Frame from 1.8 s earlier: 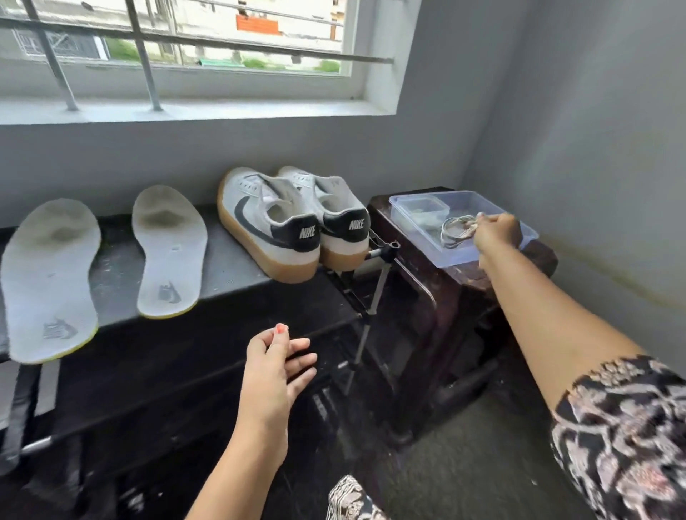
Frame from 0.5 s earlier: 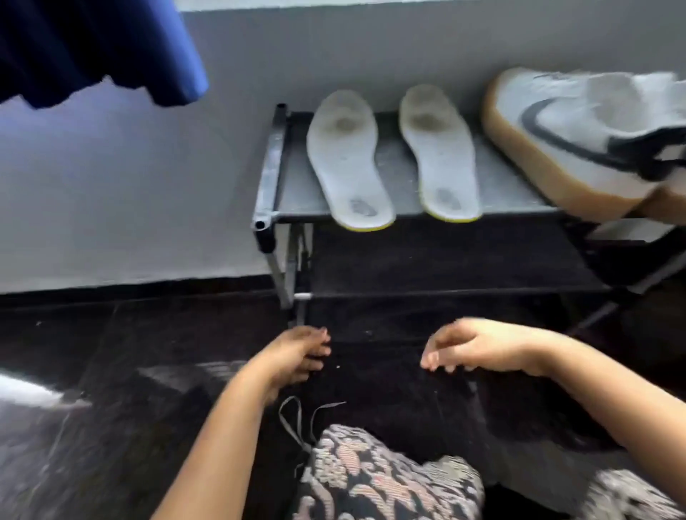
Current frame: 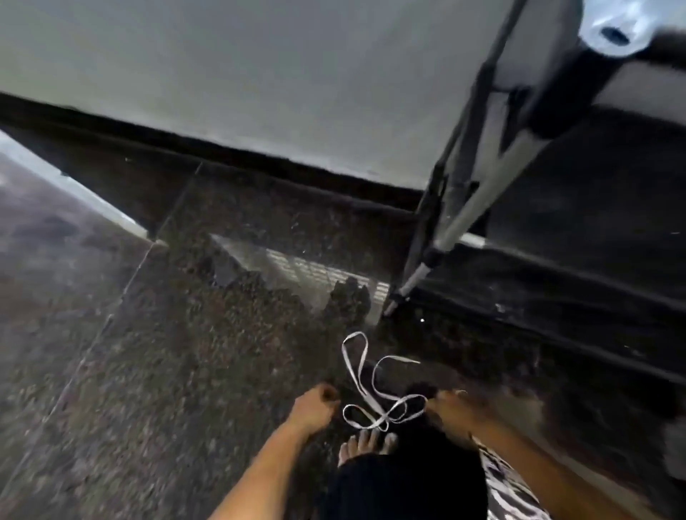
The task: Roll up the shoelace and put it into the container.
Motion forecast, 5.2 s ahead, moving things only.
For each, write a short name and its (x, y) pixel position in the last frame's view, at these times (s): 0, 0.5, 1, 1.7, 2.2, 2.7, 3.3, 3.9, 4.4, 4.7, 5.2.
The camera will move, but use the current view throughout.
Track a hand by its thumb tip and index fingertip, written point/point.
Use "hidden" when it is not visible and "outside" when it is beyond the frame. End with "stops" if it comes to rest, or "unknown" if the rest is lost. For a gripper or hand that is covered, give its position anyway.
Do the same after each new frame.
white shoelace: (373, 399) (373, 399) (405, 377) hidden hidden hidden hidden hidden hidden hidden hidden
left hand: (345, 403)/(338, 400) (342, 406)/(340, 404) (375, 367)/(380, 345) unknown
right hand: (435, 413)/(427, 409) (409, 405)/(398, 395) (444, 354)/(424, 356) unknown

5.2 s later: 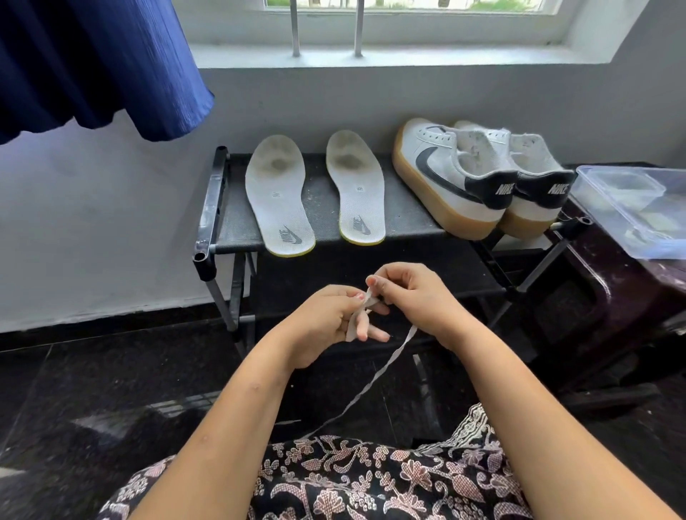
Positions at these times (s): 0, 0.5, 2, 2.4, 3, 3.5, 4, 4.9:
white shoelace: (362, 316) (341, 284) (337, 283) (331, 298) (353, 302) (334, 279) (357, 297) (337, 284)
left hand: (363, 293)/(386, 310) (333, 253)/(361, 251) (330, 255)/(356, 254) (331, 265)/(347, 258) (356, 274)/(370, 316) (323, 250)/(347, 249) (361, 272)/(373, 312) (329, 247)/(363, 263)
right hand: (366, 278)/(369, 298) (350, 295)/(349, 316) (354, 288)/(354, 312) (335, 310)/(340, 331) (356, 285)/(359, 303) (342, 298)/(346, 324) (356, 287)/(354, 309) (352, 294)/(353, 318)

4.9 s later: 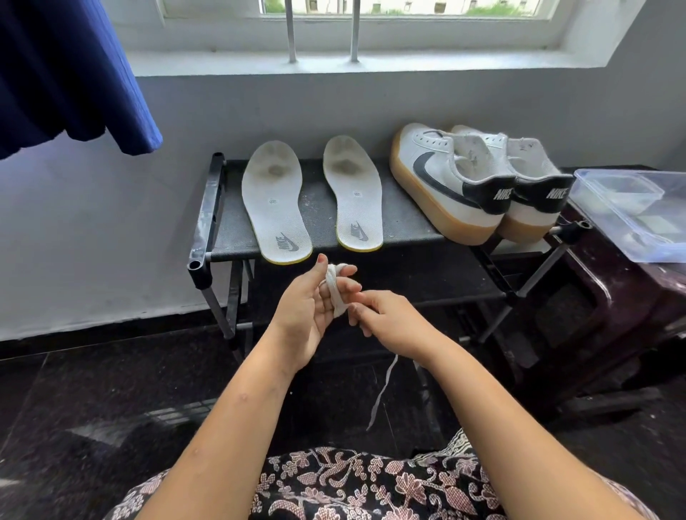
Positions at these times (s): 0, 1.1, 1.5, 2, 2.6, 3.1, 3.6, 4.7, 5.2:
white shoelace: (334, 292) (357, 301) (336, 286) (350, 318) (349, 296) (344, 296) (343, 298) (341, 312) (348, 303)
left hand: (326, 254)/(360, 270) (355, 271)/(370, 304) (325, 250)/(353, 258) (363, 282)/(376, 314) (341, 260)/(348, 291) (340, 261)/(350, 281) (347, 271)/(356, 293) (337, 264)/(350, 309) (349, 268)/(348, 311)
right hand: (350, 301)/(351, 325) (356, 278)/(358, 298) (349, 301)/(346, 322) (357, 286)/(354, 302) (350, 288)/(348, 303) (347, 294)/(333, 301) (345, 300)/(332, 296) (350, 314)/(338, 311) (354, 322)/(343, 315)

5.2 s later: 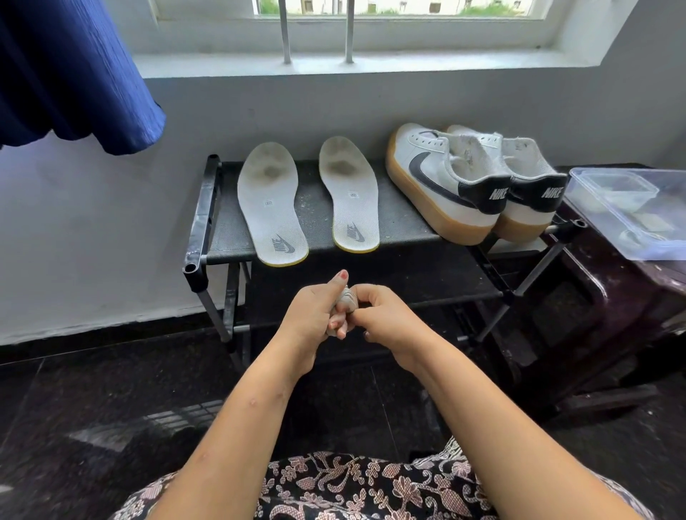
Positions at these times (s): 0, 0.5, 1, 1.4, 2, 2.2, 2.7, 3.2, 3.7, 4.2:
white shoelace: (345, 305) (340, 301) (337, 301) (339, 305) (342, 299) (343, 302) (355, 309) (338, 358) (446, 308) (626, 159)
left hand: (346, 270)/(344, 313) (334, 263)/(333, 300) (330, 264)/(332, 297) (334, 266)/(341, 299) (336, 270)/(348, 300) (341, 271)/(350, 303) (354, 281)/(363, 308) (332, 335)/(339, 353) (456, 287)/(451, 286) (599, 162)/(602, 144)
right hand: (352, 323)/(340, 317) (328, 308)/(328, 309) (338, 283)/(330, 296) (354, 271)/(338, 275) (370, 260)/(361, 263) (338, 305)/(333, 282) (370, 303)/(353, 282) (339, 363)/(325, 331) (457, 307)/(461, 282) (626, 169)/(641, 154)

